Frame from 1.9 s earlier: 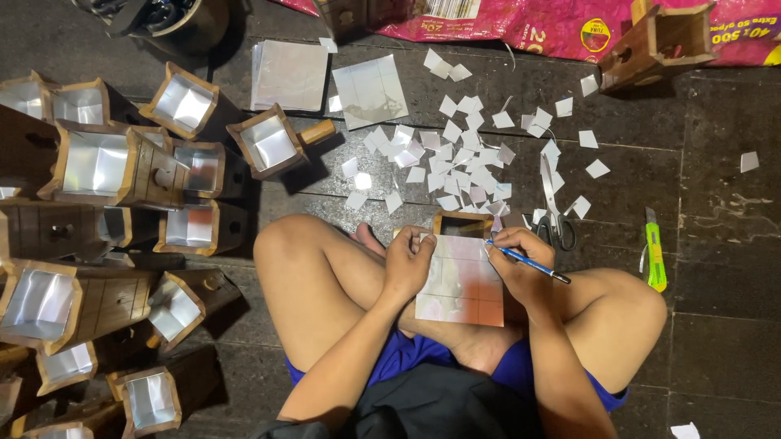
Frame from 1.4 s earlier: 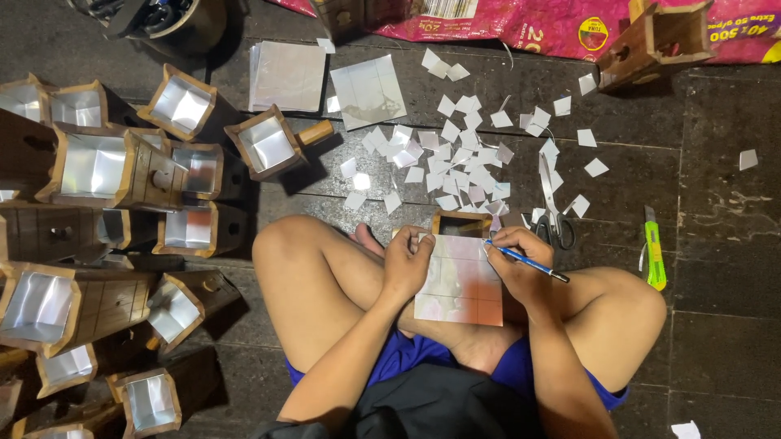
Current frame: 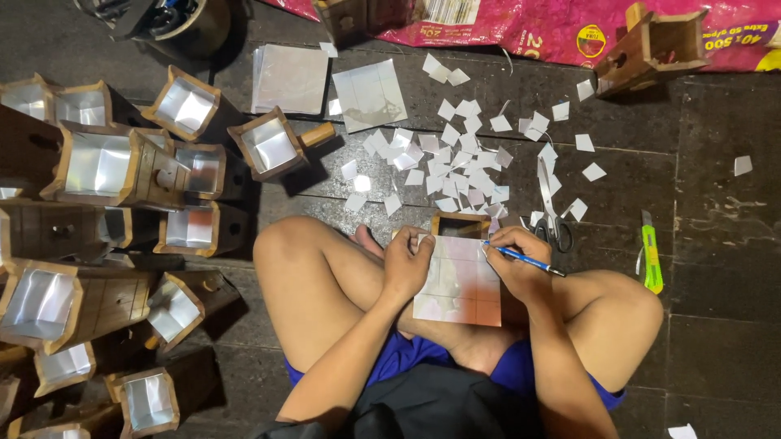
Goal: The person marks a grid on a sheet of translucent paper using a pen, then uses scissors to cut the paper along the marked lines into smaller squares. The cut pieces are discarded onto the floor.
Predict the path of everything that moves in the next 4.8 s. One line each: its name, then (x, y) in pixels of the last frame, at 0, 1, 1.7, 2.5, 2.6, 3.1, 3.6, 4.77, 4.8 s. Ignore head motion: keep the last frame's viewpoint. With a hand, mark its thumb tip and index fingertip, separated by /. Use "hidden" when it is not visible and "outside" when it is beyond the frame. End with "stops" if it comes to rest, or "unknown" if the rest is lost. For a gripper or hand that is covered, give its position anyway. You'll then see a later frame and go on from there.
blue pen: (525, 259) (526, 257) (486, 254) (477, 249) (477, 249) (478, 249) (479, 249) (544, 307) (542, 308)
left hand: (431, 239)/(430, 236) (431, 237)/(430, 234) (430, 236)/(429, 234) (429, 238)/(430, 235) (430, 238)/(430, 236) (430, 238)/(430, 235) (430, 238)/(430, 236) (421, 229)/(422, 222) (422, 229)/(423, 222)
right hand: (488, 248)/(492, 248) (489, 247)/(494, 245) (453, 245)/(456, 244) (447, 240)/(451, 241) (447, 242)/(449, 242) (448, 242)/(450, 243) (449, 243)/(450, 244) (490, 285)/(488, 286) (482, 287)/(483, 296)

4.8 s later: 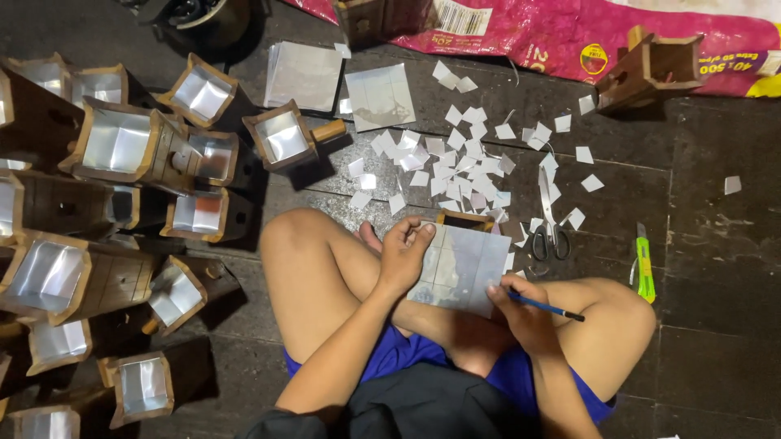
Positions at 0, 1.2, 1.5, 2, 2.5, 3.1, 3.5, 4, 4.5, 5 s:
square silvery sheet with grid lines: (459, 270) (471, 210) stops
blue pen: (543, 306) (535, 255) (535, 255) (537, 253) stops
left hand: (430, 226)/(431, 220) (433, 236)/(428, 224) (434, 237)/(427, 227) (433, 238)/(427, 229) (433, 240)/(426, 232) stops
right hand: (485, 285)/(486, 294) (492, 247)/(493, 256) (488, 251)/(493, 259) (492, 248)/(494, 255) stops

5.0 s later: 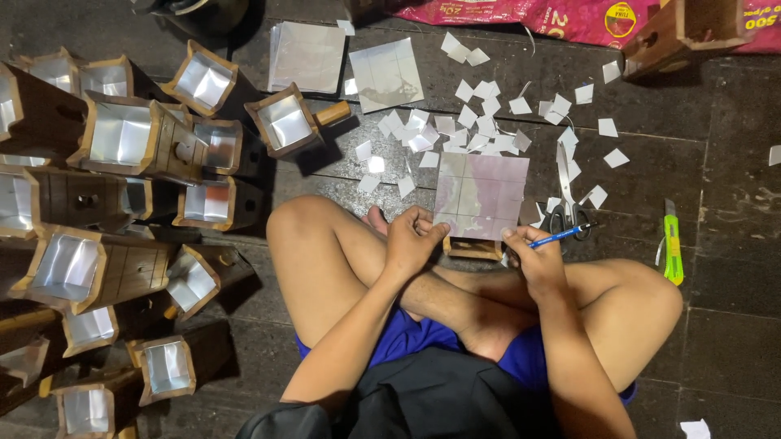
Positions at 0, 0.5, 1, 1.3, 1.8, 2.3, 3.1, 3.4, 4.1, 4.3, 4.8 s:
blue pen: (558, 237) (591, 253) (544, 272) (536, 269) (536, 269) (536, 271) (537, 268) (536, 268) (537, 267) (538, 269) (514, 266)
right hand: (506, 232)/(504, 240) (548, 229)/(544, 222) (504, 249)/(513, 251) (501, 246)/(509, 251) (500, 244)/(508, 251) (502, 244)/(509, 252) (502, 244)/(510, 251) (502, 245)/(508, 250) (504, 244)/(508, 248) (503, 248)/(508, 251) (476, 242)/(481, 248)

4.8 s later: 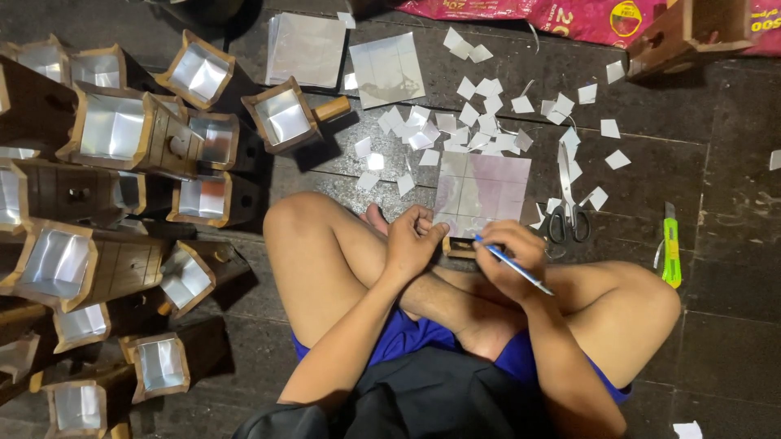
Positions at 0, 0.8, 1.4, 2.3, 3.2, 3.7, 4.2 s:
square silvery sheet with grid lines: (481, 196) (482, 195) (482, 195) (484, 195) (481, 193) (475, 193) (470, 98)
blue pen: (514, 266) (487, 261) (486, 262) (487, 262) (526, 218) (517, 213) (508, 208)
left hand: (444, 227)/(434, 225) (443, 227)/(434, 225) (443, 227)/(435, 225) (444, 228)/(435, 226) (443, 223)/(435, 220) (443, 230)/(432, 203) (457, 133)/(431, 122)
right hand: (476, 241)/(481, 247) (457, 241)/(461, 248) (454, 243)/(459, 248) (454, 242)/(459, 248) (506, 248)/(535, 213) (508, 229)/(526, 203) (537, 200)/(544, 207)

